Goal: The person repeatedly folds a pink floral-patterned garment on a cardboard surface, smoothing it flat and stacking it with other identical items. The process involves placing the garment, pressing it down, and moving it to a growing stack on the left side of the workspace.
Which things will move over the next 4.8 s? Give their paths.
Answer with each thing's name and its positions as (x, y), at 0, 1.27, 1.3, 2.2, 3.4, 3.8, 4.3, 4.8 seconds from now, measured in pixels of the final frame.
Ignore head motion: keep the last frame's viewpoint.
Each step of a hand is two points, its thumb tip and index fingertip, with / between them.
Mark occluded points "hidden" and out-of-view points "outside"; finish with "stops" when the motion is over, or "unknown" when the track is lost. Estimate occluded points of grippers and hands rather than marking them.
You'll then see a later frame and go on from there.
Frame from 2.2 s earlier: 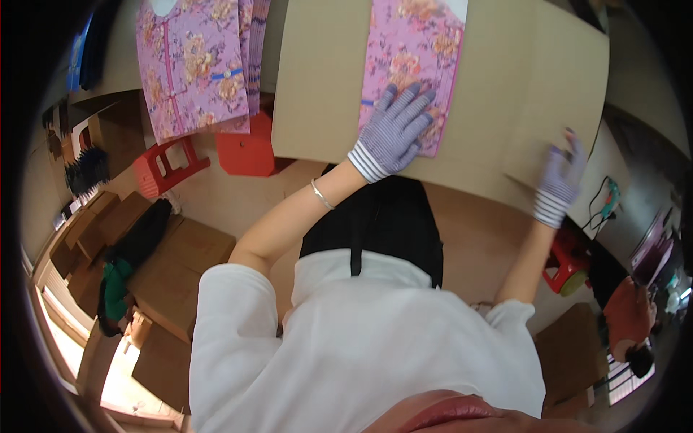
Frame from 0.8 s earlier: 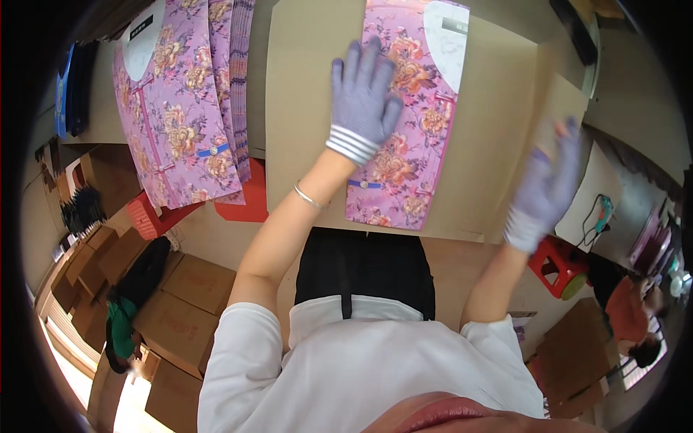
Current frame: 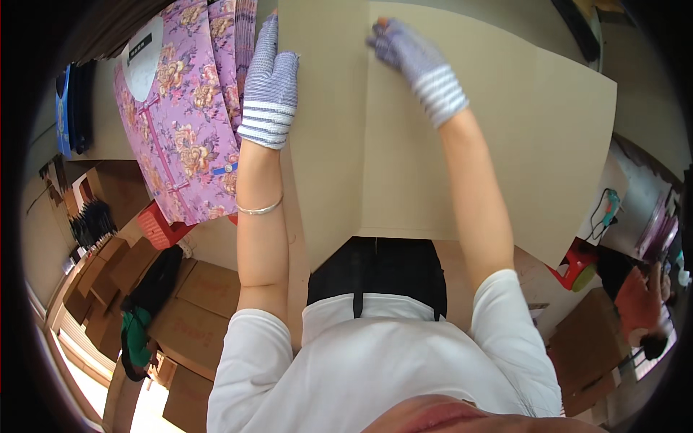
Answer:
pink floral paper garment: (433, 135) (450, 120) (448, 121) (453, 144) (453, 162) (449, 152) (452, 132) (448, 153)
left hand: (295, 54)/(282, 21) (450, 118)/(437, 77) (451, 118)/(438, 76) (474, 245)/(484, 231) (427, 151)/(434, 120) (433, 164)/(449, 141) (426, 162)/(441, 144) (433, 154)/(441, 135)
right hand: (384, 27)/(371, 27) (382, 35)/outside (378, 33)/outside (320, 177)/(303, 163) (471, 154)/(499, 130) (465, 141)/(489, 113) (464, 105)/(486, 78) (465, 106)/(486, 79)

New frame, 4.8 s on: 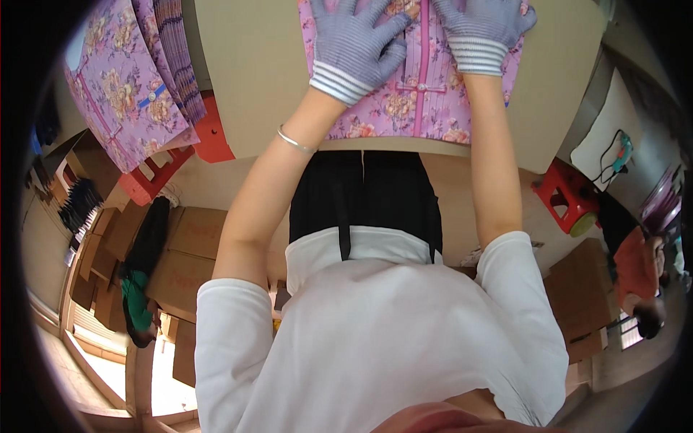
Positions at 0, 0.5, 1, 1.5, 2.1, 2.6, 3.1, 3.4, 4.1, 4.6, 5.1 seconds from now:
pink floral paper garment: (417, 43) (415, 17) outside outside outside outside (484, 19) (480, 57) (473, 31) (509, 53) (479, 88)
left hand: (395, 44)/(404, 21) (391, 41)/(401, 20) (392, 46)/(400, 28) (390, 44)/(405, 21) (393, 43)/(405, 16) (387, 42)/(409, 20) (381, 39)/(408, 16) (385, 31)/(411, 9) (364, 80)/(393, 56) (360, 71)/(392, 51) (322, 50)/(334, 25)
right hand: outside outside outside outside outside (441, 96)/(441, 62) unknown

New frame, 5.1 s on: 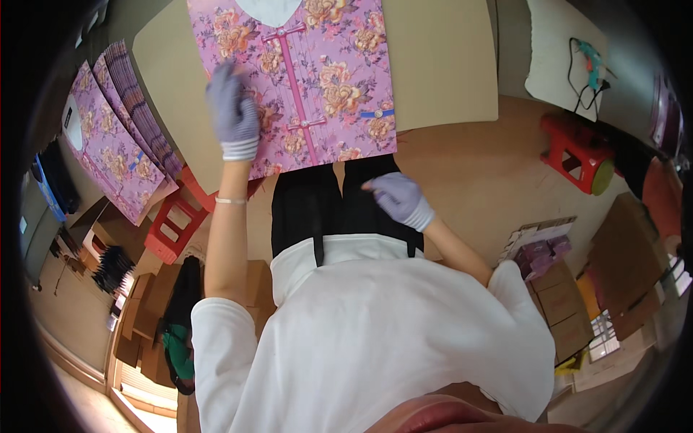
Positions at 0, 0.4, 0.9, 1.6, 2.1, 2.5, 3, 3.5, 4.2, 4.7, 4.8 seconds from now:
pink floral paper garment: (298, 65) (296, 34) (191, 54) (121, 145) (108, 161) stops
pink floral paper garment: hidden hidden outside (233, 55) (294, 45) (282, 45) (278, 65) (277, 56) (262, 60) (278, 76) (291, 71)
left hand: (238, 96)/(235, 75) (250, 124)/(236, 117) (184, 115)/(166, 110) (137, 138)/(115, 136) (234, 113)/(212, 90) (153, 120)/(142, 119) (268, 72)/(256, 41) (226, 84)/(197, 65) (169, 125)/(153, 106) (257, 50)/(231, 12) (288, 51)/(266, 17)
right hand: (377, 190)/(372, 183) (400, 135)/(400, 150) (325, 6)/(330, 3) (236, 74)/(234, 67) (488, 34)/(515, 30) (567, 76)/(566, 69) (320, 60)/(322, 21) (403, 32)/outside (494, 55)/(501, 27) (337, 81)/(335, 67) (319, 87)/(320, 76)

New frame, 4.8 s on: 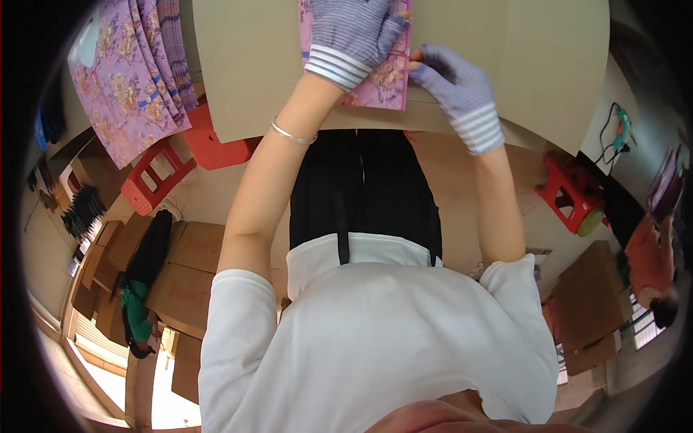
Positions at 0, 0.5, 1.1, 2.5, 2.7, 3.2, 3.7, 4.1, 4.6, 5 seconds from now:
pink floral paper garment: (406, 38) (407, 41) (405, 38) outside outside (407, 17) (403, 3) outside stops
left hand: (403, 16)/outside (389, 70)/(394, 24) (384, 80)/(388, 34) (383, 111)/(412, 63) (385, 82)/(399, 40) (369, 14)/outside (365, 10)/outside (372, 18)/outside (393, 22)/outside (391, 21)/outside
right hand: (414, 66)/(414, 55) (405, 61)/(414, 51) (403, 68)/(417, 50) (404, 91)/(422, 67) (403, 86)/(422, 63) (617, 81)/(603, 64) outside (420, 5)/outside outside (414, 2)/outside

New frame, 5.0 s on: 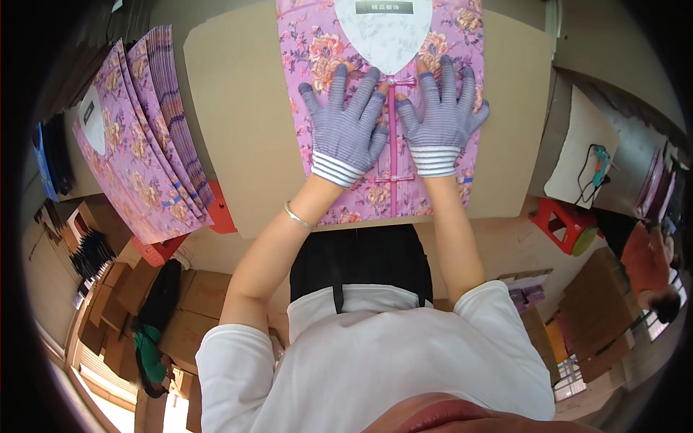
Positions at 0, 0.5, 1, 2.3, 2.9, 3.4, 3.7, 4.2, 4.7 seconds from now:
pink floral paper garment: (388, 106) (384, 113) (379, 123) (141, 139) (130, 161) stops
pink floral paper garment: hidden hidden hidden (391, 105) (420, 137) (403, 163) (384, 146) (385, 131) (377, 151)
left hand: (382, 124)/(385, 89) (377, 128)/(384, 96) (362, 122)/(375, 90) (131, 167)/(111, 164) (278, 151)/(250, 121) (211, 182)/(196, 159) (358, 150)/(348, 107) (297, 133)/(274, 96) (209, 171)/(218, 131)
right hand: (401, 99)/(424, 71) (422, 121)/(419, 86) (411, 86)/(407, 48) (532, 141)/(544, 130) (559, 201)/(574, 194) (562, 177)/(571, 160) (413, 153)/(420, 122) (479, 119)/(468, 92) (538, 187)/(548, 146)

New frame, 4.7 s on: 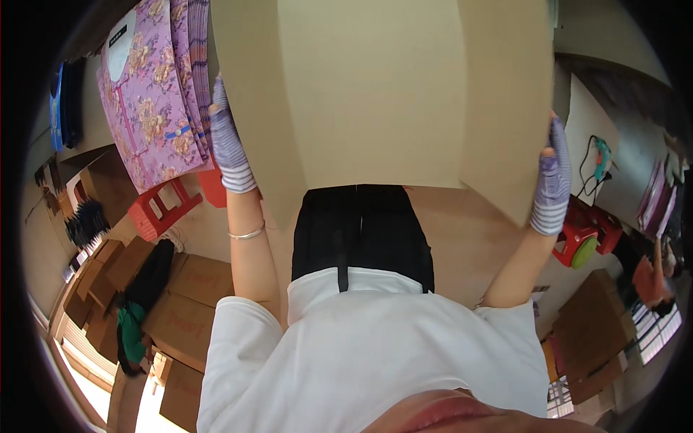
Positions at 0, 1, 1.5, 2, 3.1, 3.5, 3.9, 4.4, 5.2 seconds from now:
pink floral paper garment: (377, 87) (393, 105) (390, 109) (392, 109) (395, 59) (389, 61) (388, 60) (394, 77) (397, 62)
left hand: (217, 99)/(233, 71) (375, 87)/(372, 52) (367, 116)/(365, 80) (369, 115)/(366, 80) (363, 84)/(383, 42) outside (375, 172)/(393, 137) (353, 87)/(354, 49) (363, 89)/(366, 57)
right hand: (537, 143)/(545, 110) (385, 128)/(396, 115) (387, 131)/(398, 119) (390, 133)/(399, 122) (388, 157)/(403, 128) (387, 158)/(403, 130) (398, 144)/(407, 120) (593, 124)/(575, 110) (412, 65)/(432, 40)

